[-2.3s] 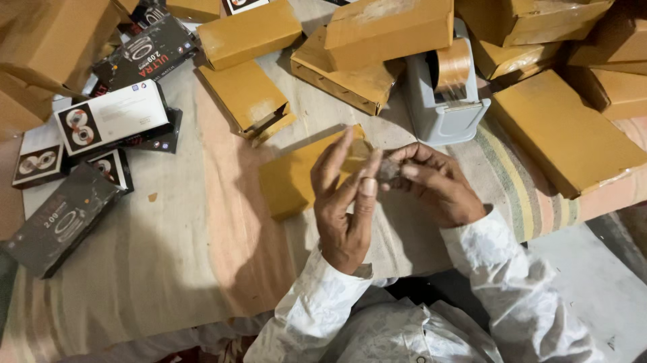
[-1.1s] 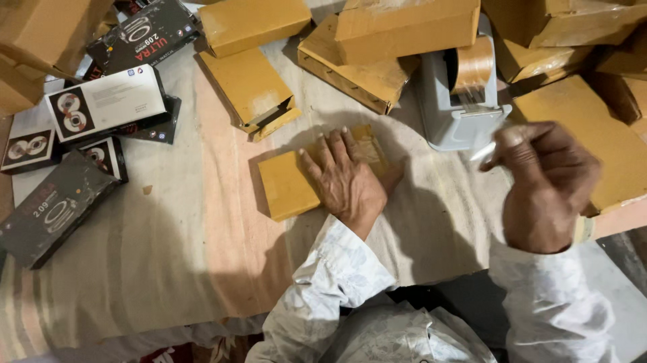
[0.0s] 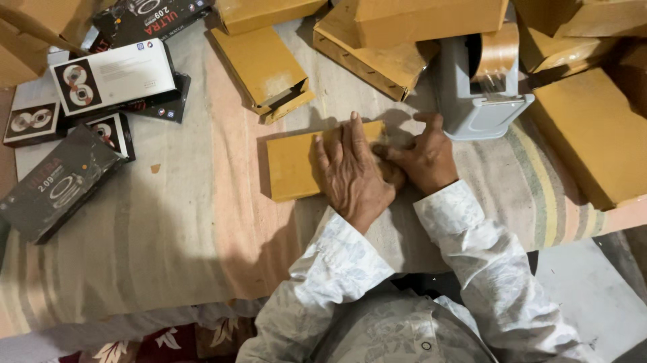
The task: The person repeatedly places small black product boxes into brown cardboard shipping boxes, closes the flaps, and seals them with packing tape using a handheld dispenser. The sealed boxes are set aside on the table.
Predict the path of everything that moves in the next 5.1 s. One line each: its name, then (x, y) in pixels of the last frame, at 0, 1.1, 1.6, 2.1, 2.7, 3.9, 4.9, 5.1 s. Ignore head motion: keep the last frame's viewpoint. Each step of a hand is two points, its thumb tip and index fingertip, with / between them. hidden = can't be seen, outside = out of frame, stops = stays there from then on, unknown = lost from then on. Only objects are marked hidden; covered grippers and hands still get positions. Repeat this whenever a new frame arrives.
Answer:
small brown cardboard box: (323, 159) (355, 127) (355, 125) (347, 134) (415, 162) outside outside outside
flat brown cardboard box: hidden hidden hidden hidden hidden hidden (583, 72) (457, 144)
left hand: (389, 170)/(350, 113) (377, 131)/(321, 87) (346, 108)/(316, 106) (312, 124)/(322, 118) (381, 154)/(355, 117) (382, 162)/(387, 161) (407, 155)/(348, 70) (431, 130)/(409, 96)
right hand: (380, 148)/(409, 128) (392, 123)/(392, 90) (376, 100)/(391, 98) (375, 114)/(377, 96) (447, 219)/(470, 208) outside (626, 154)/(601, 168) (527, 160)/(566, 129)

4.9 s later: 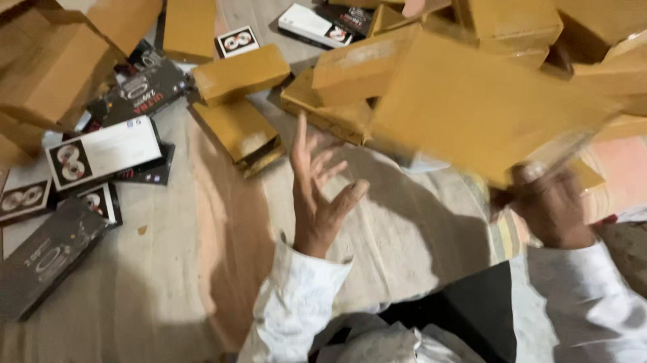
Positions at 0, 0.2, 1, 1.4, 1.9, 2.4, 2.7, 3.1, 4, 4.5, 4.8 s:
flat brown cardboard box: (490, 106) (404, 177) (389, 199) (385, 192) (386, 201) (431, 231) (631, 143) (570, 148) (550, 144) (502, 146) (502, 146)
left hand: (356, 189)/(302, 128) (372, 167)/(352, 143) (331, 194)/(334, 189) (330, 189)/(332, 186) (327, 187)/(334, 186) (324, 200)/(344, 179) (345, 196)/(350, 192) (344, 197)/(352, 197) (346, 197)/(353, 199) (347, 199)/(352, 201) (347, 200)/(350, 204)
right hand: (538, 164)/(526, 178) (458, 179)/(479, 152) (485, 150)/(463, 127) (355, 214)/(385, 161) (372, 238)/(391, 190) (475, 231)/(471, 202) outside (606, 182)/(618, 171) (602, 174)/(642, 166) (556, 149)/(590, 135) (390, 125)/(382, 99)

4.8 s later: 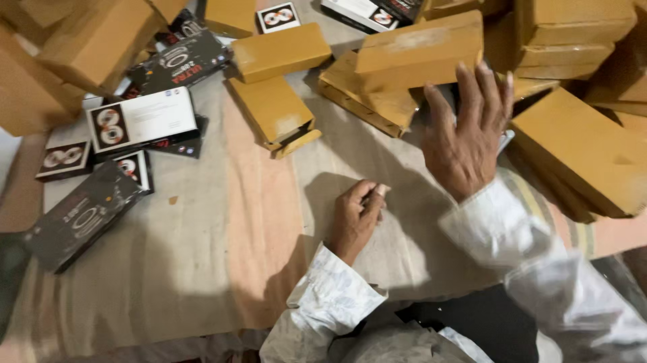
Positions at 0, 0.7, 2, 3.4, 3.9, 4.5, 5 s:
larger brown box with taped seam: (420, 52) (369, 151) (568, 74) stops
brown cardboard box with torn end flap: (272, 111) (272, 111) (272, 111) (272, 111) (272, 111) (310, 165) (314, 181)
left hand: (382, 191)/(384, 196) (300, 173)/(298, 147) (330, 191)/(333, 185) (329, 189)/(333, 180) (290, 169)/(270, 154) (337, 195)/(351, 190) (244, 216)/(249, 213)
right hand: (438, 118)/(436, 88) (384, 179)/(379, 163) (448, 142)/(462, 111) outside (356, 180)/(355, 165) (367, 161)/(373, 141) (376, 160)/(379, 148)

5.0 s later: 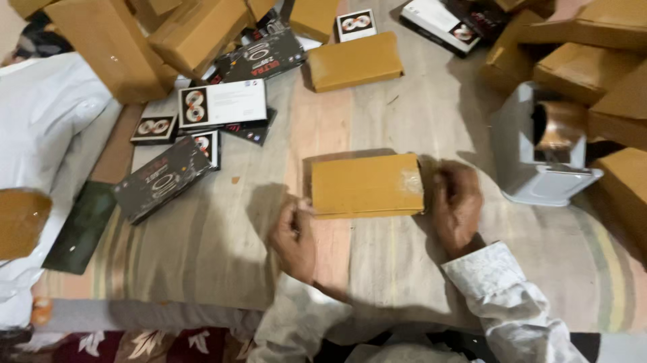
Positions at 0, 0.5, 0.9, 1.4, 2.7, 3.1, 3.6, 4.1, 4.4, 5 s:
brown cardboard box with torn end flap: (366, 186) (366, 186) (366, 186) (367, 179) (391, 200) (382, 205) (388, 223) (387, 218) (392, 219) (438, 210)
black ULTRA product box: (162, 179) (181, 159) (357, 136) (456, 133) (456, 133) (456, 133) (432, 128) (564, 198) (502, 215) (482, 200)
left hand: (303, 208)/(308, 207) (210, 177)/(159, 147) (374, 184)/(352, 111) (425, 182)/(401, 141) (412, 143)/(417, 156) (374, 158)/(389, 163) (380, 186)/(395, 181) (391, 164)/(402, 164) (424, 172)/(431, 177) (410, 171)/(451, 169)
right hand: (440, 174)/(444, 163) (449, 176)/(453, 161) (485, 170)/(473, 160) (452, 180)/(458, 175) (461, 213)/(442, 226) (468, 215)/(457, 212) (462, 127)/(460, 126) (635, 214)/(619, 206) (523, 215)/(532, 176) (496, 230)/(507, 213)

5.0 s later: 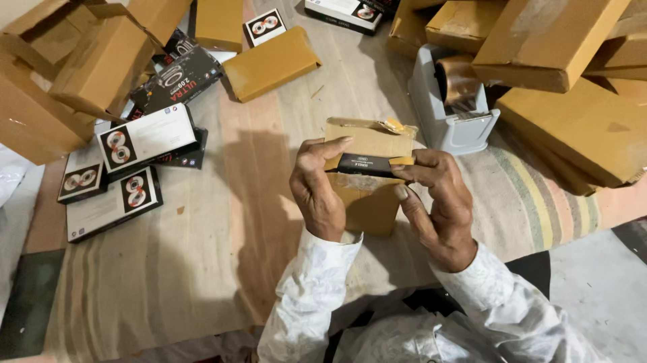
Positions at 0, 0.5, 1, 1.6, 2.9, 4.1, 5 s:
brown cardboard box with torn end flap: (366, 182) (371, 181) (371, 177) (351, 151) stops
left hand: (305, 153)/(349, 141) (327, 143)/(346, 116) (359, 154)/(354, 139) (390, 173)/(405, 120) (363, 192)/(339, 132) stops
right hand: (401, 189)/(404, 170) (411, 148)/(401, 136) (408, 165)/(396, 150) (400, 146)/(407, 129) (368, 147)/(376, 116) (370, 146)/(379, 114) (373, 149)/(380, 118)

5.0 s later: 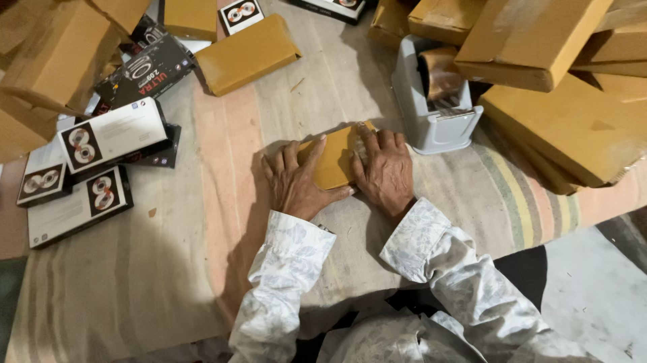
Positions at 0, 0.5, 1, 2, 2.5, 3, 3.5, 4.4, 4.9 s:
brown cardboard box with torn end flap: (332, 158) (326, 157) (323, 164) (335, 169) (332, 170) (335, 174) (337, 169) (338, 194) (339, 198)
strip of clear tape: hidden hidden hidden (444, 122) (433, 151) (423, 179) (419, 145) (391, 107) (383, 124)
left hand: (347, 199)/(321, 140) (370, 180)/(377, 131) (380, 183)/(384, 130) (390, 193)/(394, 144) (391, 190)/(395, 138) (389, 205)/(393, 145) (378, 206)/(381, 113) (326, 152)/(330, 135) (324, 149)/(334, 146)
right hand: (356, 157)/(364, 125) (408, 178)/(405, 162) (444, 96)/(463, 87) (450, 132)/(458, 132) (429, 156)/(434, 153) (429, 185)/(421, 168) (459, 165)/(459, 135) (376, 162)/(437, 84) (386, 159)/(420, 102)

